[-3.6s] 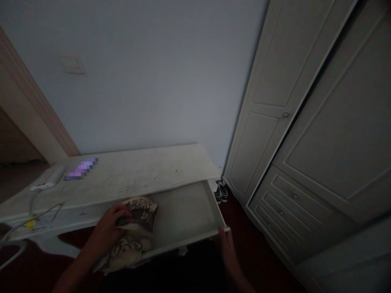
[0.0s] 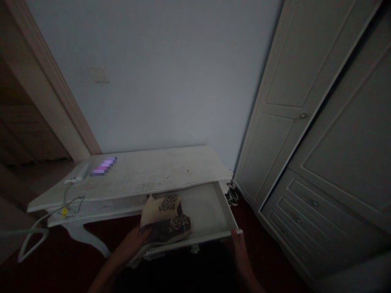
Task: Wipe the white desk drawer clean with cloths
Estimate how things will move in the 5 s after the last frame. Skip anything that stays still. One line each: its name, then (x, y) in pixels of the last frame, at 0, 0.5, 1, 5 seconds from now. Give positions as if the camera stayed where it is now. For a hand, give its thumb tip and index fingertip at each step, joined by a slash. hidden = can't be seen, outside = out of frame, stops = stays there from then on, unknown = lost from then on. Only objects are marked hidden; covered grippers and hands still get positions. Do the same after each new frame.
brown and beige patterned cloth: (156, 231) (149, 238) (166, 257) (166, 240)
right hand: (234, 231)/(232, 226) (234, 230)/(232, 226) (234, 230)/(233, 226) (239, 219)/(226, 228)

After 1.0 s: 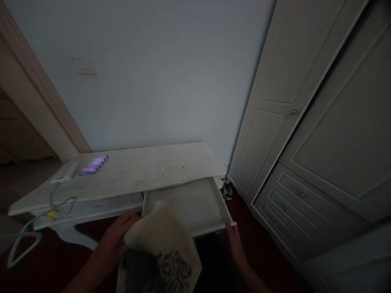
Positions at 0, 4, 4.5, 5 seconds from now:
brown and beige patterned cloth: (162, 252) (162, 236) (205, 225) (211, 222)
left hand: (140, 228)/(147, 214) (158, 250)/(171, 235) (213, 236)/(216, 226) (223, 230)/(226, 224)
right hand: (229, 222)/(227, 218) (233, 212)/(221, 221) stops

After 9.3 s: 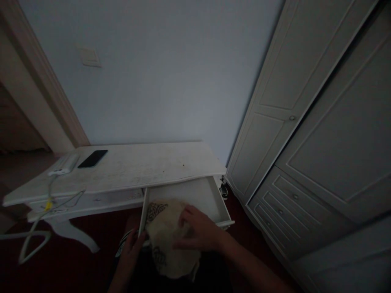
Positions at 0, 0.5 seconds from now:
brown and beige patterned cloth: (170, 238) (182, 229)
right hand: (175, 255)/(178, 226) (169, 247)/(170, 235)

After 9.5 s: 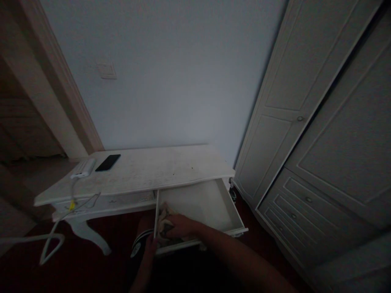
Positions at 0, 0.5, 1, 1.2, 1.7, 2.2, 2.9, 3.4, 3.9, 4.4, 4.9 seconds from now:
brown and beige patterned cloth: (164, 223) (156, 211) (154, 208) (154, 216) (152, 233) (176, 207) (204, 199) (194, 193) (202, 204) (194, 203) (192, 192)
right hand: (167, 238)/(162, 233) (145, 234)/(144, 215) (123, 247)/(142, 230) (130, 249)/(133, 234) (163, 240)/(155, 215) (194, 184)/(188, 186) (203, 169)/(200, 172) (199, 196)/(195, 185) (204, 184)/(201, 185) (202, 196)/(202, 186) (231, 168)/(225, 159)

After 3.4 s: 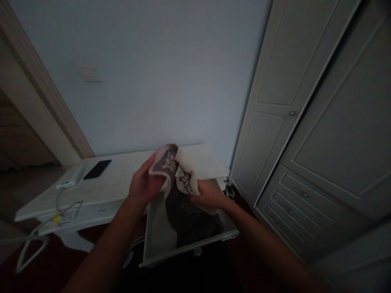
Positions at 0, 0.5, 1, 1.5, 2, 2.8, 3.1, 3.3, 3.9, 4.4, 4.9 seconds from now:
brown and beige patterned cloth: (182, 198) (192, 209) (183, 208) (181, 197) (152, 192) (176, 183) (163, 191) (150, 199) (170, 186) (176, 194) (185, 189)
left hand: (155, 156)/(165, 153) (181, 199)/(186, 193) (168, 185)/(178, 181) (145, 165)/(147, 175) (148, 145)/(147, 158) (138, 160)/(131, 148) unknown
right hand: (188, 200)/(185, 188) (193, 187)/(192, 187) (193, 200)/(193, 189) (221, 169)/(215, 160) (184, 195)/(186, 197) (208, 164)/(212, 151) (208, 167)/(210, 156) (191, 190)/(191, 199) (217, 173)/(215, 159) (217, 174)/(215, 160) (232, 154)/(236, 143)

